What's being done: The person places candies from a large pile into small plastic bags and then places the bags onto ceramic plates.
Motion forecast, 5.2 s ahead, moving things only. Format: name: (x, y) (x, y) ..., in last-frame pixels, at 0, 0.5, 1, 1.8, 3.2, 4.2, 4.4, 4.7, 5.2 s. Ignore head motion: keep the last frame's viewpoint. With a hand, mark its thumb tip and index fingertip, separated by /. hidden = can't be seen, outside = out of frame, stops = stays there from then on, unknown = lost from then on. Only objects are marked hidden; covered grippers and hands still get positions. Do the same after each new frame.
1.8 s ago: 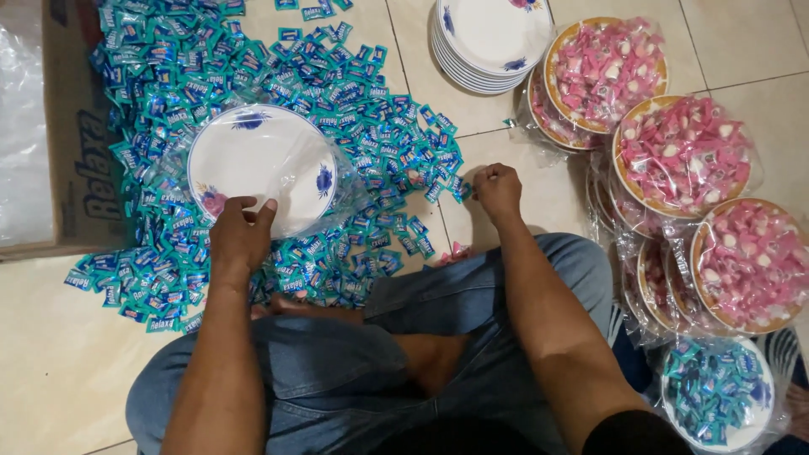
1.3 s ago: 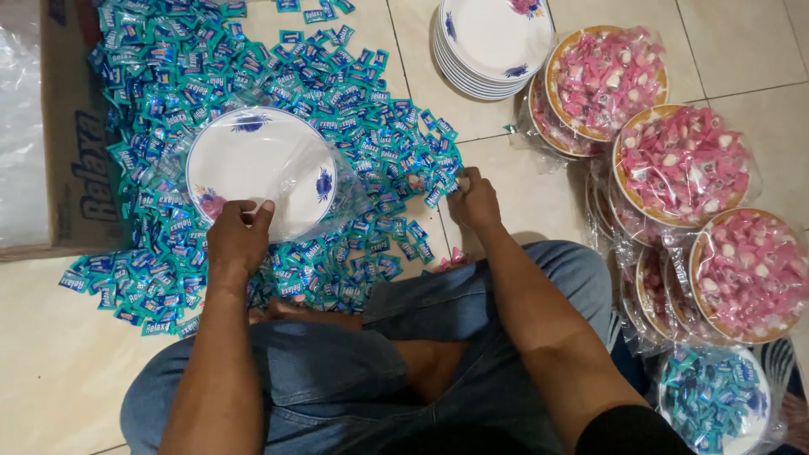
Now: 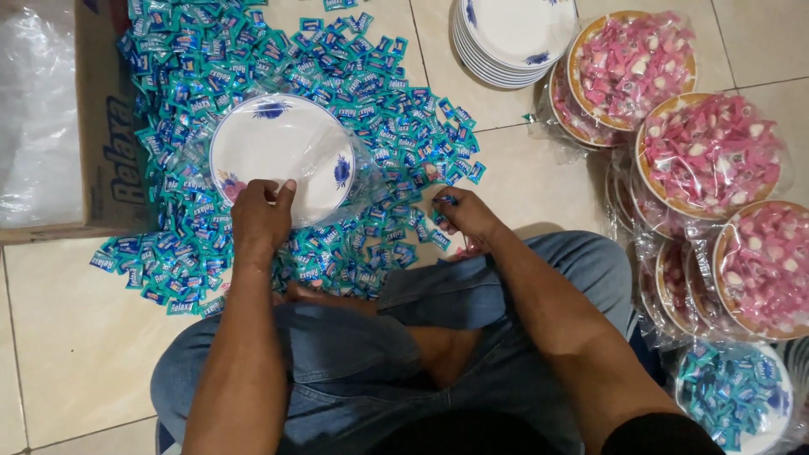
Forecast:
handful of blue-green candies: (446, 202) (461, 209) (446, 215) (433, 212) (311, 175) stops
handful of blue-green candies: hidden hidden hidden hidden (468, 170) (424, 221) (422, 223) (424, 213) (445, 225)
left hand: (286, 181)/(273, 188) (285, 177)/(274, 187) (299, 176)/(275, 177) (301, 185)/(284, 178) (277, 184)/(266, 192) (268, 168)/(262, 180) (265, 168)/(261, 180) stops
right hand: (438, 204)/(432, 198) (449, 196)/(445, 194) (439, 220)/(443, 213) (427, 220)/(433, 209) (469, 183)/(469, 170) (427, 223)/(436, 214) (423, 230)/(430, 221) (430, 225)/(428, 211) (439, 211)/(435, 212)

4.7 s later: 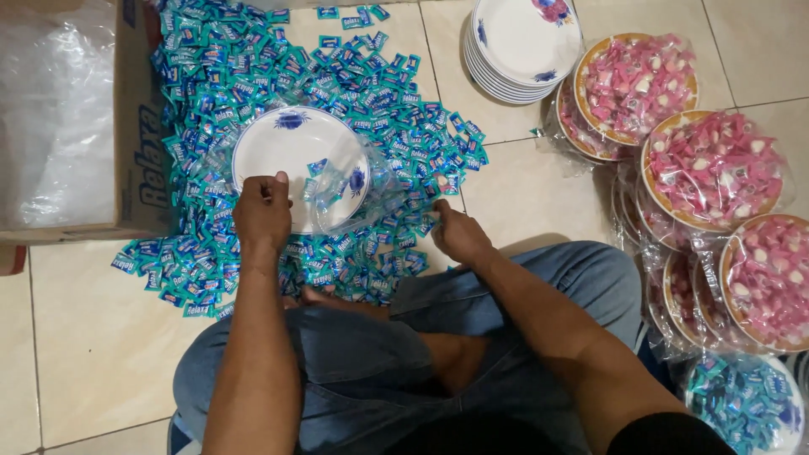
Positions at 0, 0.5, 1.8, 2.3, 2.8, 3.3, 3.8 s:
handful of blue-green candies: (434, 220) (454, 232) (449, 216) (353, 185) (333, 191) stops
left hand: (280, 173)/(277, 184) (280, 174)/(277, 185) (283, 174)/(278, 186) (307, 191)/(307, 191) (309, 187)/(289, 189) (399, 256)/(383, 255) (365, 268)/(379, 257)
right hand: (439, 232)/(437, 218) (448, 219)/(444, 220) (438, 201)/(436, 205) (351, 194)/(354, 160) (429, 245)/(432, 230) (426, 232)/(421, 218) (429, 245)/(428, 238)

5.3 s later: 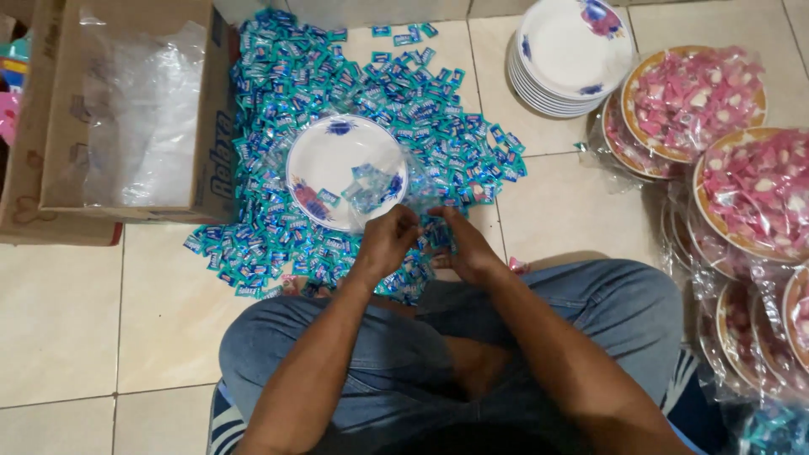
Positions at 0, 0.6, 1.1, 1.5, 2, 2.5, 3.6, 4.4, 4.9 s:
handful of blue-green candies: (436, 235) (393, 205) (374, 191) (374, 191) (374, 191) (374, 191) (374, 191) (374, 191) hidden
handful of blue-green candies: hidden hidden (494, 212) (532, 199) (490, 213) (495, 216) (518, 179) (452, 186) (378, 196)
left hand: (415, 230)/(416, 222) (359, 199)/(341, 191) (326, 185)/(316, 190) (309, 185)/(304, 194) (313, 183)/(309, 192) (314, 181)/(310, 192) (314, 181)/(311, 188) (334, 185)/(326, 191) (346, 192)/(351, 189)
right hand: (449, 205)/(430, 210) (395, 206)/(401, 167) (492, 217)/(493, 203) (525, 204)/(526, 189) (496, 220)/(495, 206) (494, 220)/(494, 210) (511, 174)/(511, 172) (476, 153)/(444, 162) (379, 150)/(386, 183)

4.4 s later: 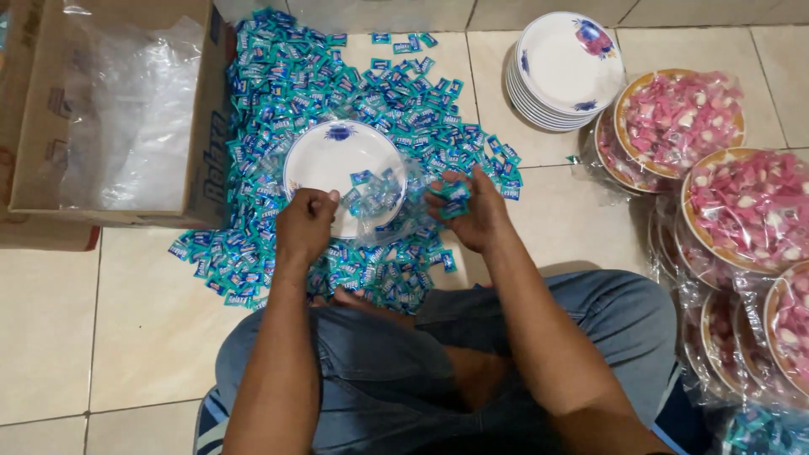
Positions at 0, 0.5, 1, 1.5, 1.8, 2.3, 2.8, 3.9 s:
handful of blue-green candies: (453, 198) (377, 207) (380, 205) hidden hidden hidden hidden hidden
handful of blue-green candies: hidden hidden (509, 190) (512, 181) (508, 184) (508, 202) (499, 204) (481, 201)
left hand: (336, 195)/(326, 201) (345, 202)/(349, 199) (340, 205)/(342, 196) (374, 214)/(355, 221) (367, 224)/(349, 208) (350, 208)/(347, 205) stops
right hand: (478, 166)/(446, 175) (382, 161)/(385, 193) (502, 207)/(505, 187) (514, 185)/(517, 174) (509, 180)/(509, 179) (511, 214)/(516, 205) (504, 210)/(502, 197) (480, 198)/(479, 192)

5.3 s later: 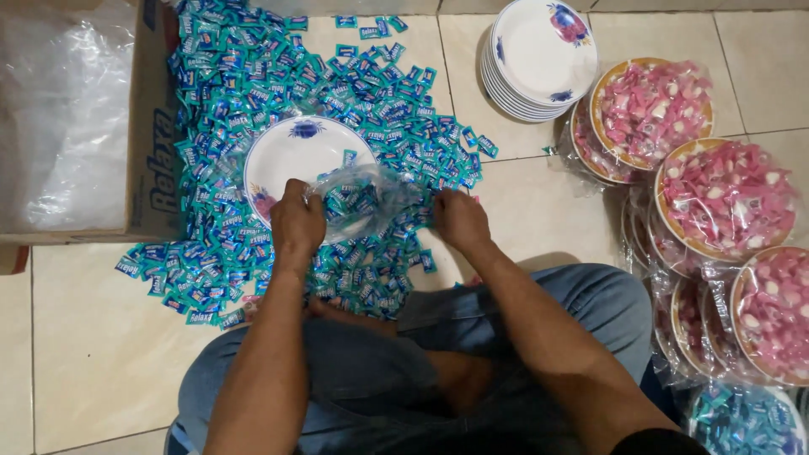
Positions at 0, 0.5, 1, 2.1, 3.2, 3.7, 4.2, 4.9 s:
handful of blue-green candies: hidden (413, 254) (397, 237) (455, 240) (352, 198) (344, 193) hidden hidden
handful of blue-green candies: hidden hidden hidden hidden hidden hidden (389, 266) (461, 245)
right hand: (428, 209)/(432, 203) (422, 260)/(419, 243) (403, 239)/(400, 224) (452, 239)/(446, 223) (358, 212)/(359, 177) (373, 193)/(369, 186) (395, 284)/(385, 261) (466, 247)/(455, 238)

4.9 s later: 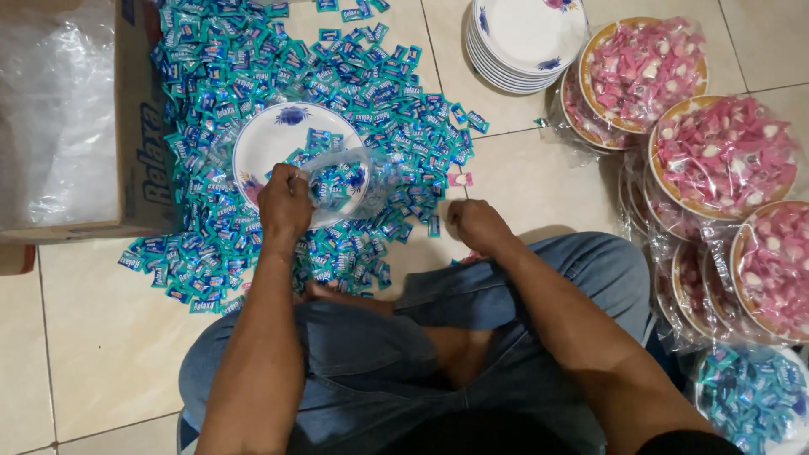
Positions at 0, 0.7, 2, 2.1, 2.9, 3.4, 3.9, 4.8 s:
handful of blue-green candies: (453, 220) (450, 214) (430, 207) (439, 208) (336, 185) hidden hidden hidden
left hand: (297, 176)/(301, 176) (300, 177)/(303, 176) (301, 174)/(304, 174) (302, 174)/(305, 175) (305, 176)/(306, 176) (314, 179)/(316, 180) (299, 171)/(302, 173) (304, 177)/(304, 177)
right hand: (458, 223)/(448, 215) (440, 209)/(444, 201) (427, 197)/(423, 194) (437, 197)/(434, 194) (424, 214)/(435, 213) (348, 185)/(352, 175) (403, 157)/(399, 153) (452, 193)/(454, 177)

